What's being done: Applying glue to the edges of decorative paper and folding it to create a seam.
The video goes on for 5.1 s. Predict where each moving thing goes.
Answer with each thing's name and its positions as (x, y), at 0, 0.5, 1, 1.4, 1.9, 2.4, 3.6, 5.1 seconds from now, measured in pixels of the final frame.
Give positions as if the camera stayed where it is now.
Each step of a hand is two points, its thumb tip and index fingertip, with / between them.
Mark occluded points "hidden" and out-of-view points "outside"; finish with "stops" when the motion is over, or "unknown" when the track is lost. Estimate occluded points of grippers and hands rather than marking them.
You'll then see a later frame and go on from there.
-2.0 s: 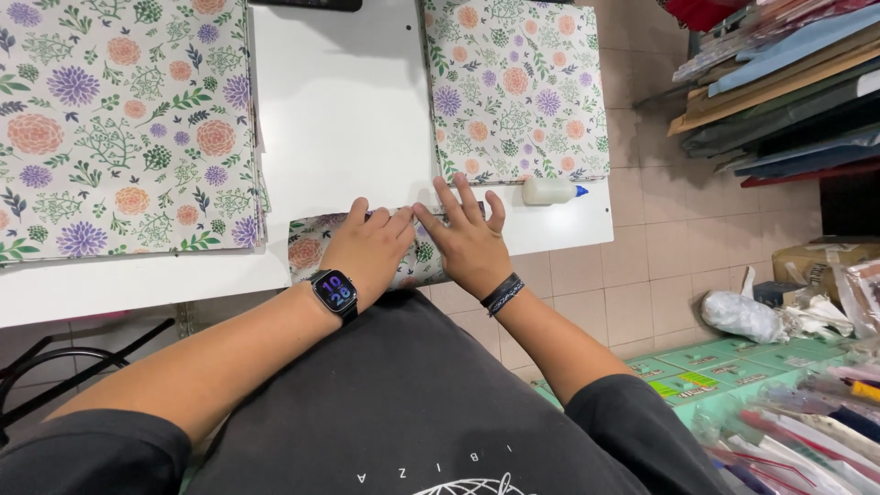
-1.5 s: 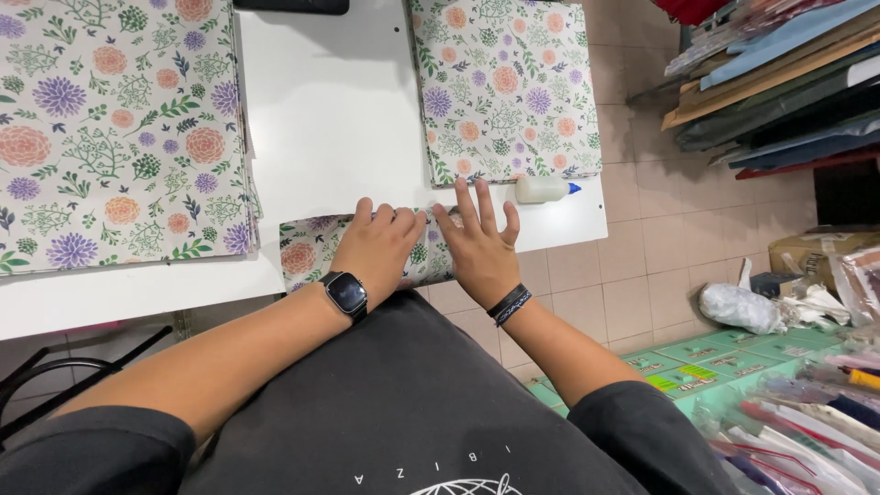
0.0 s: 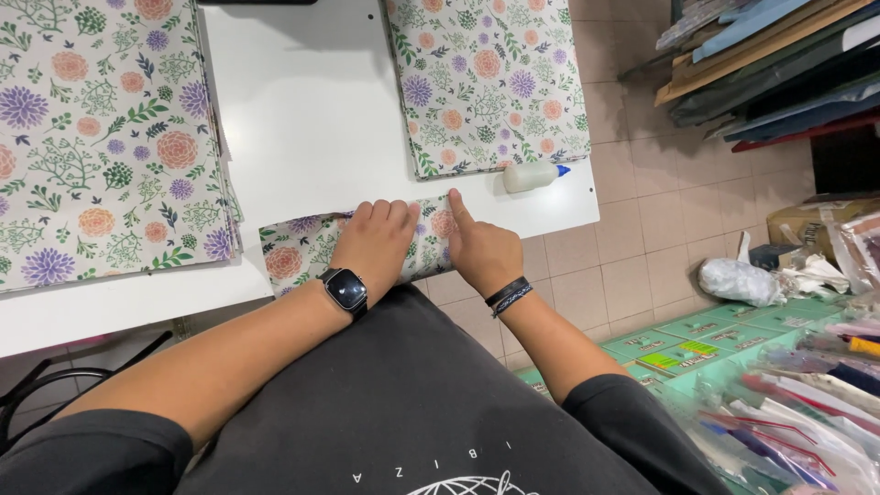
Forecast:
left hand: (404, 230)/(400, 220) (364, 234)/(362, 214) (347, 228)/(340, 217) (301, 240)/(296, 214) (284, 238)/(284, 229) (280, 240)/(278, 249) (284, 245)/(282, 245) (267, 264)/(240, 251)
right hand: (457, 232)/(454, 195) (460, 230)/(460, 193) (404, 221)/(394, 196) (391, 221)/(364, 200) (392, 227)/(358, 208) (387, 234)/(351, 215) (377, 240)/(332, 225) (438, 218)/(420, 203)

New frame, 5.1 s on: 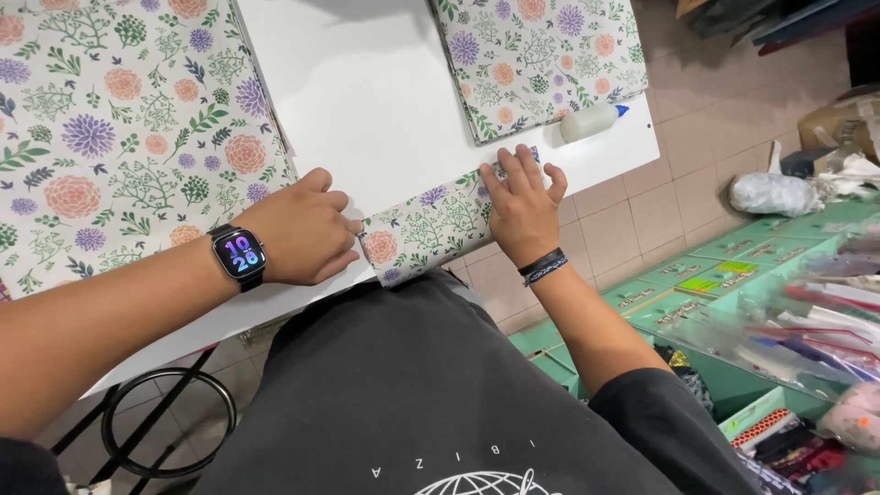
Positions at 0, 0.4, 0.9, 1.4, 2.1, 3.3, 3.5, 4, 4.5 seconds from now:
folded floral paper bag: (447, 217) (448, 216) (449, 216) (455, 208) (449, 220) (470, 218) (466, 219) (464, 223) (450, 233)
left hand: (356, 256)/(323, 247) (360, 255)/(326, 249) (361, 252)/(330, 250) (365, 255)/(341, 248) (388, 249)/(352, 255) (449, 238)/(429, 200) (439, 245)/(413, 206) (414, 256)/(373, 224) (398, 277)/(368, 229)
right hand: (505, 183)/(483, 170) (533, 171)/(517, 153) (535, 167)/(532, 143) (371, 254)/(360, 211) (469, 205)/(512, 151) (471, 214)/(445, 192) (483, 205)/(469, 179) (517, 175)/(521, 151) (550, 181)/(538, 151)

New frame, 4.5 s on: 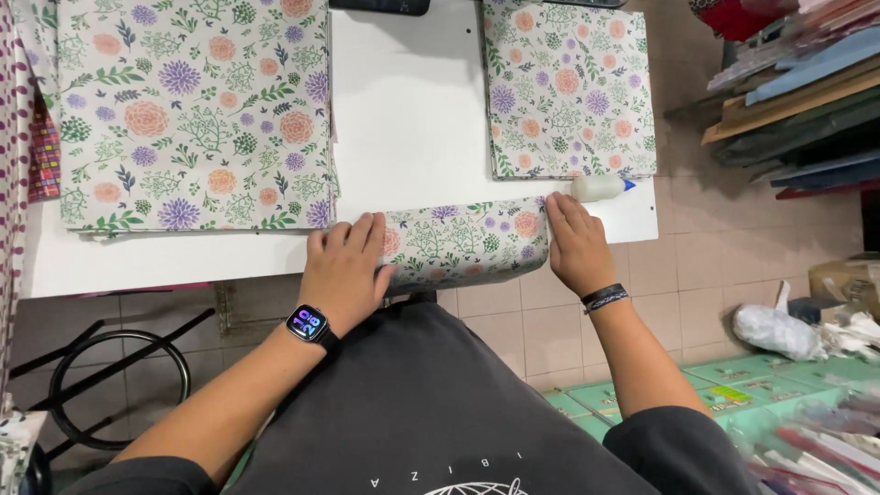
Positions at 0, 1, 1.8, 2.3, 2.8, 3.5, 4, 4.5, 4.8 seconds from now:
folded floral paper bag: (451, 246) (556, 268) (601, 97) (563, 97) (554, 98) (556, 102) (582, 94) stops
left hand: (393, 269)/(379, 219) (367, 271)/(376, 228) (389, 268)/(389, 231) (386, 274)/(381, 236) (380, 280)/(372, 239) (495, 232)/(470, 194) (541, 109)/(498, 85) (540, 113)/(499, 83) (536, 126)/(497, 91)
right hand: (553, 228)/(547, 198) (640, 277)/(655, 264) (706, 16)/(711, 45) (658, 11)/(653, 25) (645, 22)/(645, 33) (656, 27)/(650, 30) (668, 42)/(652, 47) (670, 35)/(653, 45) (684, 40)/(669, 40)

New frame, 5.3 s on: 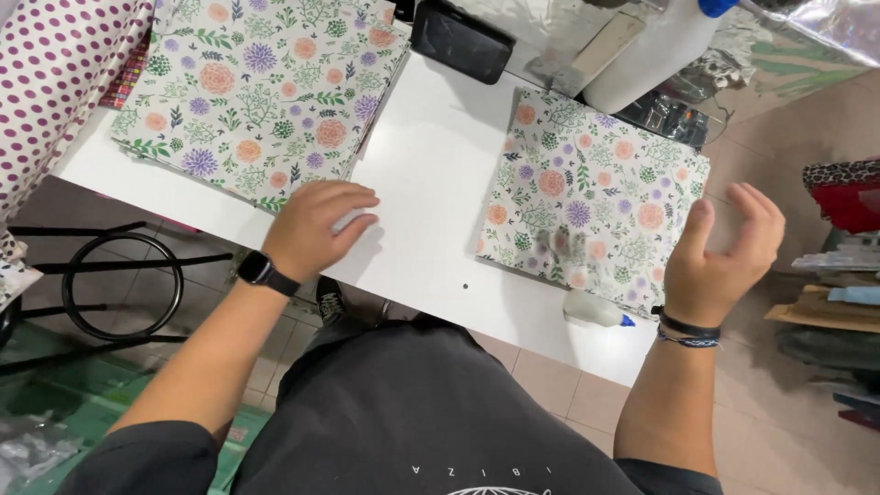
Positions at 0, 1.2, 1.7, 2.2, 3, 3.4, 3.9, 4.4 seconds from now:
folded floral paper bag: (594, 202) (574, 190) (575, 187) (588, 191) (596, 201) stops
flat floral paper sheet: (259, 85) (259, 85) (259, 85) (261, 76) (258, 76) (247, 67) (202, 5) (214, 52)
left hand: (375, 224)/(379, 206) (294, 225)/(318, 208) (294, 219)/(317, 199) (298, 204)/(306, 200) (296, 197)/(300, 196) (272, 161)/(277, 163) outside (107, 168)/(117, 177)
right hand: (704, 201)/(721, 190) (480, 260)/(497, 207) (484, 240)/(492, 218) (514, 242)/(528, 229) (481, 248)/(512, 238) (471, 254)/(482, 246) (285, 247)/(296, 218) (380, 180)/(395, 142)

